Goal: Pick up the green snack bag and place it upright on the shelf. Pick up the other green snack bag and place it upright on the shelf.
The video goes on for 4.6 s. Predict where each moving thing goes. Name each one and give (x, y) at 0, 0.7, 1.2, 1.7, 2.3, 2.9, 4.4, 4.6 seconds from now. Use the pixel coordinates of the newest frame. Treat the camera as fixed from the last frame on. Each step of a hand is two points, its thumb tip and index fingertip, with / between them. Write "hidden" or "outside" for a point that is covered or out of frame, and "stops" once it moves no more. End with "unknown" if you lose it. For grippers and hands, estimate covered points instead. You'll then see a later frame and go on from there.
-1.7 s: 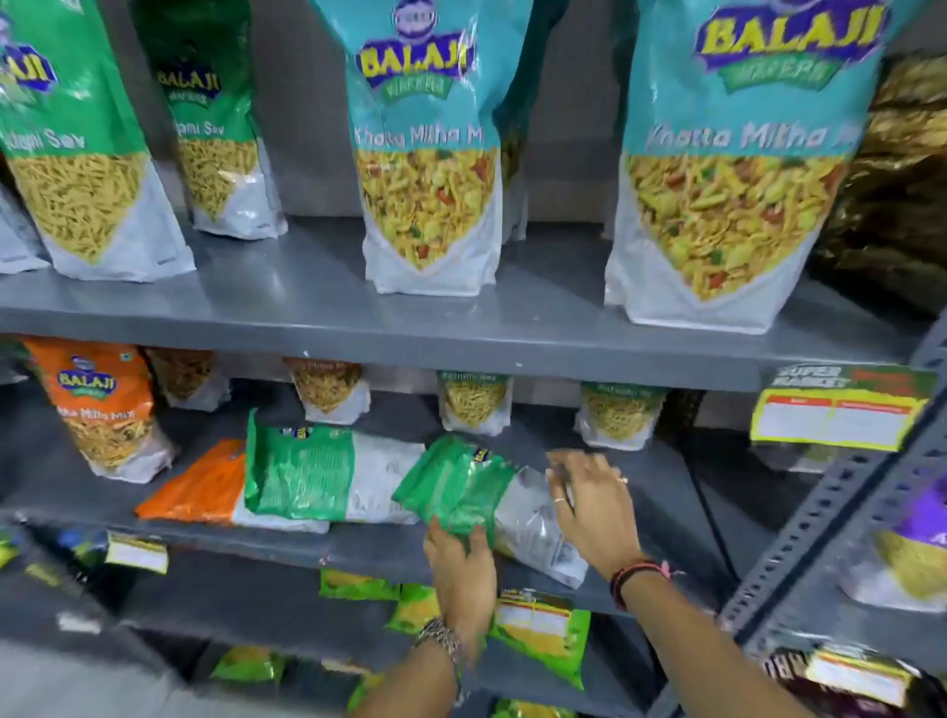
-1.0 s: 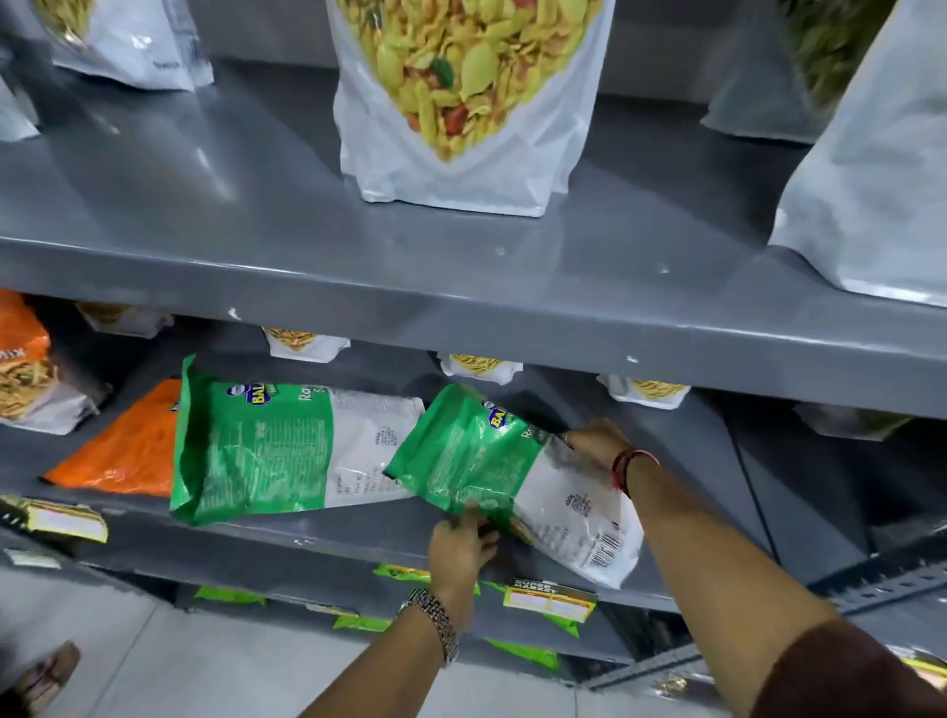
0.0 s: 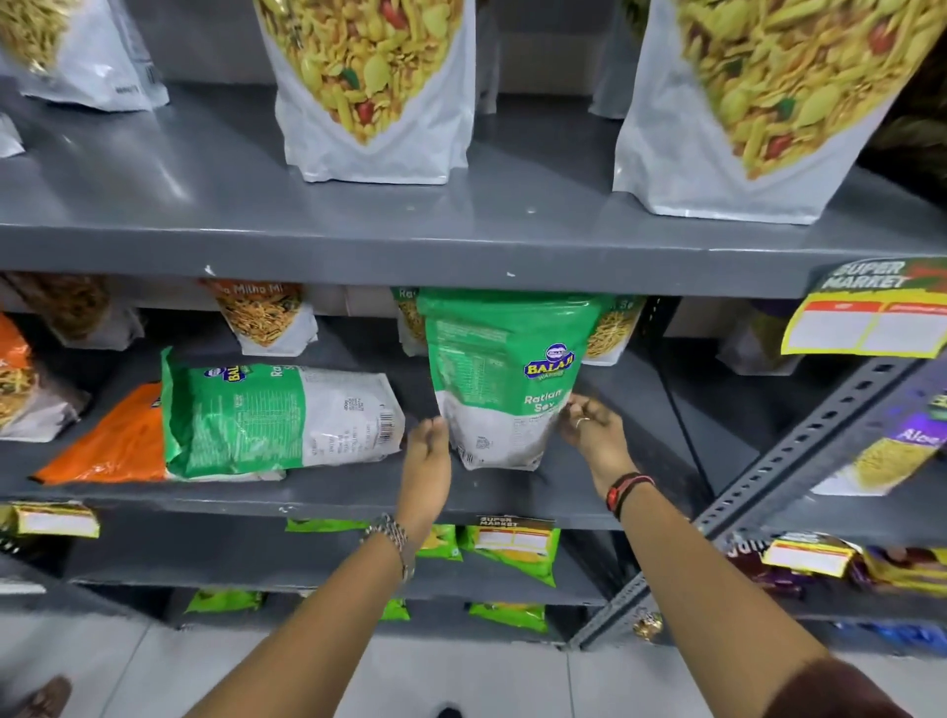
green Balaji snack bag: (503, 382) (536, 392) (539, 385) (616, 382) (649, 407) stops
green Balaji snack bag: (278, 419) (278, 419) (278, 419) (278, 419) (278, 419) (284, 416) (384, 391) (383, 391)
left hand: (443, 416)/(444, 418) (471, 427)/(471, 418) (498, 423)/(500, 413) (543, 413)/(549, 414) (314, 472)/(323, 469) (327, 439)/(339, 454) (337, 368)/(373, 381) (332, 437)/(334, 421)
right hand: (573, 408)/(555, 400) (592, 425)/(571, 425) (625, 399)/(584, 388) (667, 444)/(644, 444) (434, 404)/(426, 399) (311, 358)/(319, 391) (418, 447)/(415, 435) (453, 395)/(445, 396)

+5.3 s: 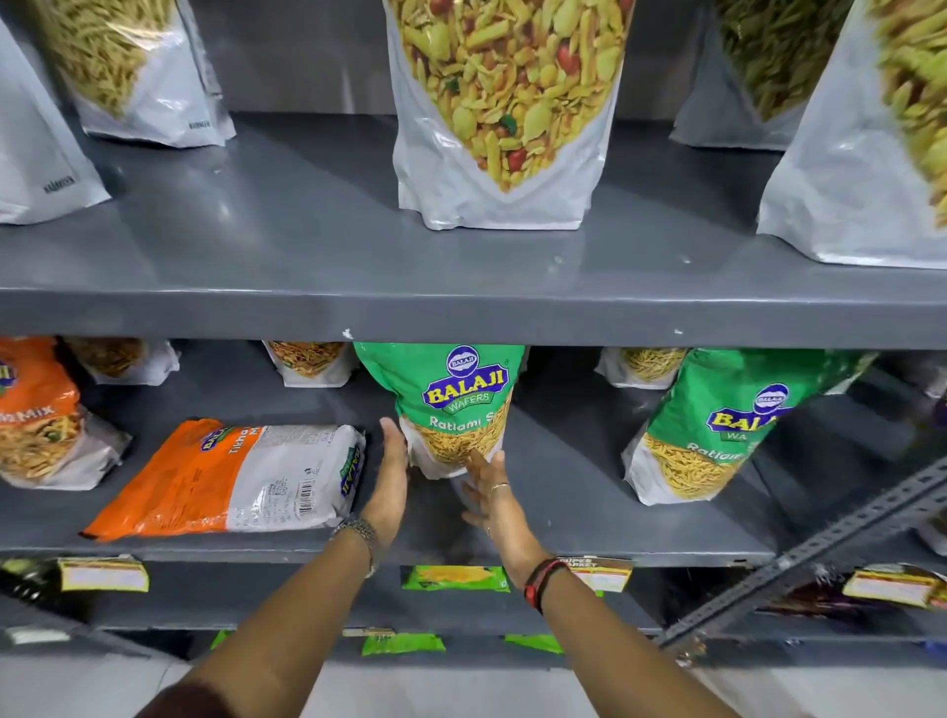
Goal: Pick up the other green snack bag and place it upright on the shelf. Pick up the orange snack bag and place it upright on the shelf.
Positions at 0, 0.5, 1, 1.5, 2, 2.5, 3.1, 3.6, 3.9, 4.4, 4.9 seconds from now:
orange Balaji snack bag: (234, 478) (234, 478) (216, 478) (184, 470) (194, 421) (245, 426) (251, 423) (212, 411) stops
left hand: (387, 417)/(413, 415) (342, 539)/(355, 527) (216, 512)/(244, 520) (152, 504)/(179, 505) (114, 418)/(128, 425) (182, 437)/(220, 446) (164, 492)/(183, 473) (137, 441)/(182, 432) (136, 418)/(193, 412) outside (8, 457)/(9, 422)
right hand: (498, 455)/(473, 446) (434, 497)/(417, 492) (279, 414)/(307, 414) (306, 446)/(287, 451) (321, 442)/(293, 433) (307, 438)/(287, 475) (323, 424)/(308, 427) (260, 421)/(242, 418) (249, 445)/(267, 430) (119, 486)/(128, 471) (28, 445)/(70, 431)

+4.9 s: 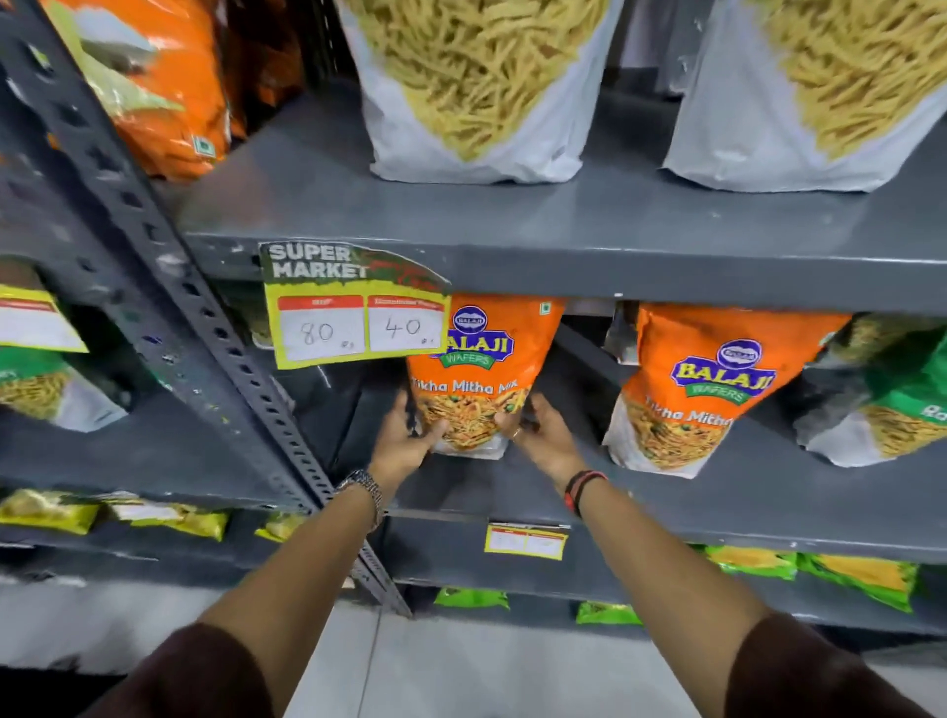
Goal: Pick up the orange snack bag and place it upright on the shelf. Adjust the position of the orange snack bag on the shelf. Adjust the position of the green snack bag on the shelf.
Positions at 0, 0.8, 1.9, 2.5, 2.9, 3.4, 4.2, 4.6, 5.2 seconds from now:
green Balaji snack bag: (888, 407) (888, 407) (888, 407) (888, 407) (888, 407) (888, 407) (915, 389) outside outside
orange Balaji snack bag: (707, 388) (707, 388) (701, 387) (730, 391) (733, 391) (719, 394) stops
left hand: (447, 425)/(419, 390) (509, 496)/(492, 471) (619, 397)/(633, 407) (647, 406)/(647, 410) (649, 408)/(646, 408) (670, 480)/(665, 477) (886, 408)/(854, 403) (880, 403)/(905, 406) (933, 415)/outside
right hand: (496, 416)/(507, 403) (642, 469)/(638, 472) (758, 402)/(781, 411) (787, 411)/(796, 417) (793, 411)/(802, 416) outside outside outside outside

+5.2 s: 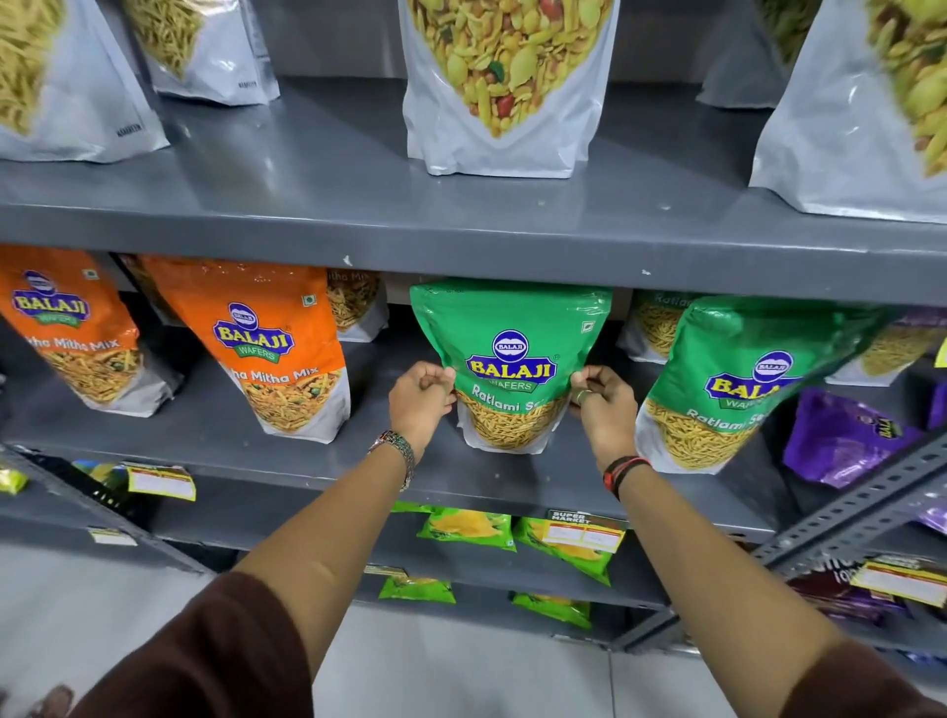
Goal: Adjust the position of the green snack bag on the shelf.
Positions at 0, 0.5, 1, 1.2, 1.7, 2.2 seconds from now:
green Balaji snack bag: (735, 385) (735, 385) (735, 385) (735, 385) (704, 381) (729, 390)
left hand: (450, 373)/(450, 377) (450, 373)/(448, 379) (498, 447)/(519, 465) (590, 426)/(609, 424) (648, 397)/(652, 393) (677, 417)/(656, 399)
right hand: (572, 383)/(568, 381) (575, 383)/(570, 382) (730, 471)/(721, 478) (767, 436)/(753, 429) (783, 414)/(744, 417) (812, 428)/(778, 430)

